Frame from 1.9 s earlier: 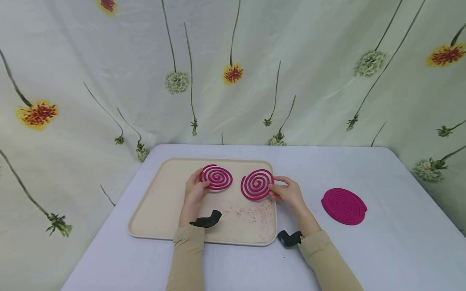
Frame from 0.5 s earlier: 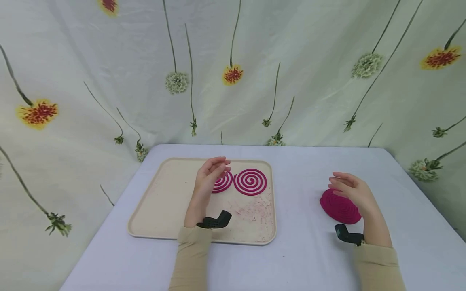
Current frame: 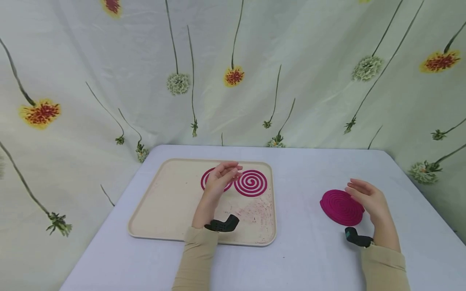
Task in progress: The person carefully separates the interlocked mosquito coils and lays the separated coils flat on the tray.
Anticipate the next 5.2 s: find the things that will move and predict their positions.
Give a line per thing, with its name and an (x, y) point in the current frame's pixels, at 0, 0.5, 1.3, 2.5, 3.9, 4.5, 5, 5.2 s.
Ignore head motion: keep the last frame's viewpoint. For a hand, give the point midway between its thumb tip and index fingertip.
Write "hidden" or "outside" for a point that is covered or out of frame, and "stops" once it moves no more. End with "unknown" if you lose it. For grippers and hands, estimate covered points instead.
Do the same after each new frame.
pink spiral mosquito coil: (341, 207) (341, 207) (325, 211) (310, 204) (280, 183) stops
pink spiral mosquito coil: (341, 207) (341, 207) (325, 211) (310, 204) (280, 183) stops
left hand: (229, 167) (256, 179) (285, 202) (285, 203) (266, 181) stops
right hand: (339, 183) (345, 189) (328, 191) (311, 183) (272, 181) stops

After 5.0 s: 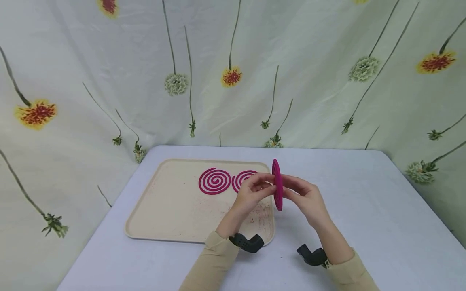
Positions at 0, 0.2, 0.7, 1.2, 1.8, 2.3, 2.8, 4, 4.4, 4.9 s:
pink spiral mosquito coil: (277, 185) (277, 186) (278, 191) (276, 191) (277, 192) (275, 192) (267, 192) (264, 180) (265, 171) (267, 185)
pink spiral mosquito coil: (277, 185) (278, 186) (278, 191) (279, 191) (280, 193) (284, 194) (285, 200) (290, 183) (287, 175) (289, 189)
left hand: (266, 182) (266, 183) (267, 186) (265, 187) (265, 180) (263, 179) (253, 179) (252, 174) (251, 170) (254, 188)
right hand: (271, 182) (271, 182) (271, 186) (271, 184) (271, 184) (274, 181) (279, 187) (289, 180) (286, 176) (286, 191)

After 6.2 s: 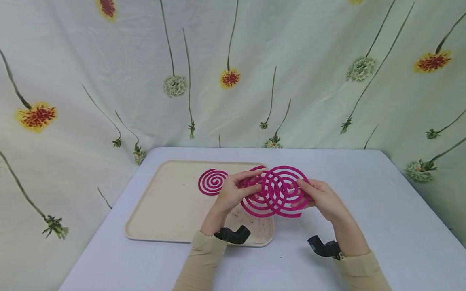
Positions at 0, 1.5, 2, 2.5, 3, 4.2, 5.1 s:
pink spiral mosquito coil: (261, 192) (264, 174) (265, 193) (263, 173) (266, 177) (271, 184) (263, 174)
pink spiral mosquito coil: (287, 192) (290, 172) (293, 198) (289, 179) (294, 176) (287, 176) (285, 174)
left hand: (252, 177) (248, 165) (254, 191) (250, 171) (250, 170) (250, 178) (245, 169)
right hand: (285, 185) (287, 173) (287, 196) (284, 180) (288, 180) (283, 180) (283, 175)

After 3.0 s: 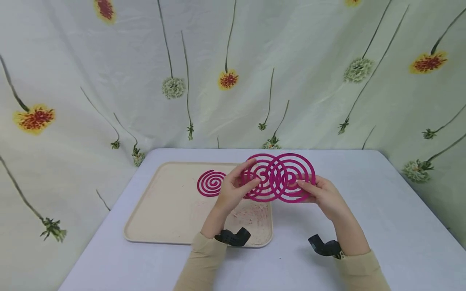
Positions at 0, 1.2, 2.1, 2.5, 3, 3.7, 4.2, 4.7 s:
pink spiral mosquito coil: (264, 178) (270, 185) (261, 175) (265, 199) (265, 179) (268, 201) (269, 178) (273, 189)
pink spiral mosquito coil: (293, 177) (285, 177) (283, 175) (284, 203) (288, 185) (292, 198) (291, 180) (293, 183)
left hand: (248, 171) (249, 179) (244, 170) (250, 189) (248, 172) (255, 192) (252, 173) (253, 180)
right hand: (286, 181) (281, 181) (281, 176) (278, 195) (282, 181) (284, 195) (285, 176) (287, 178)

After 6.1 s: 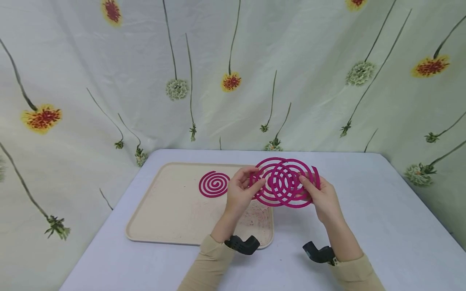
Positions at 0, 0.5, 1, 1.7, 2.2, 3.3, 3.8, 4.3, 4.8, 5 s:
pink spiral mosquito coil: (272, 181) (276, 209) (276, 184) (275, 198) (271, 179) (267, 190) (265, 196) (265, 185) (263, 188) (260, 191)
pink spiral mosquito coil: (296, 183) (296, 214) (295, 179) (299, 202) (296, 177) (291, 177) (290, 186) (295, 173) (292, 175) (290, 187)
left hand: (253, 176) (261, 200) (258, 179) (257, 192) (256, 183) (252, 181) (253, 181) (243, 175) (247, 175) (247, 177)
right hand: (290, 176) (289, 204) (294, 174) (292, 191) (297, 171) (288, 179) (291, 181) (295, 173) (288, 177) (285, 185)

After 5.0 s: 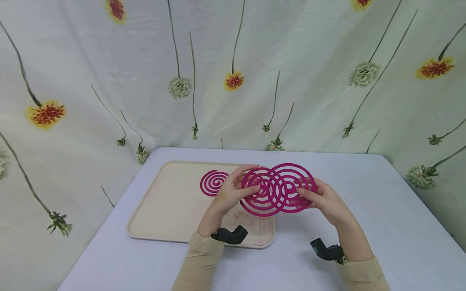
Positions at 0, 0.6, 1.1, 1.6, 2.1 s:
pink spiral mosquito coil: (262, 191) (257, 185) (245, 187) (229, 189) (215, 193)
pink spiral mosquito coil: (291, 188) (295, 177) (293, 179) (275, 190) (259, 192)
left hand: (249, 176) (238, 171) (226, 172) (212, 175) (198, 181)
right hand: (286, 185) (295, 172) (299, 172) (280, 182) (270, 190)

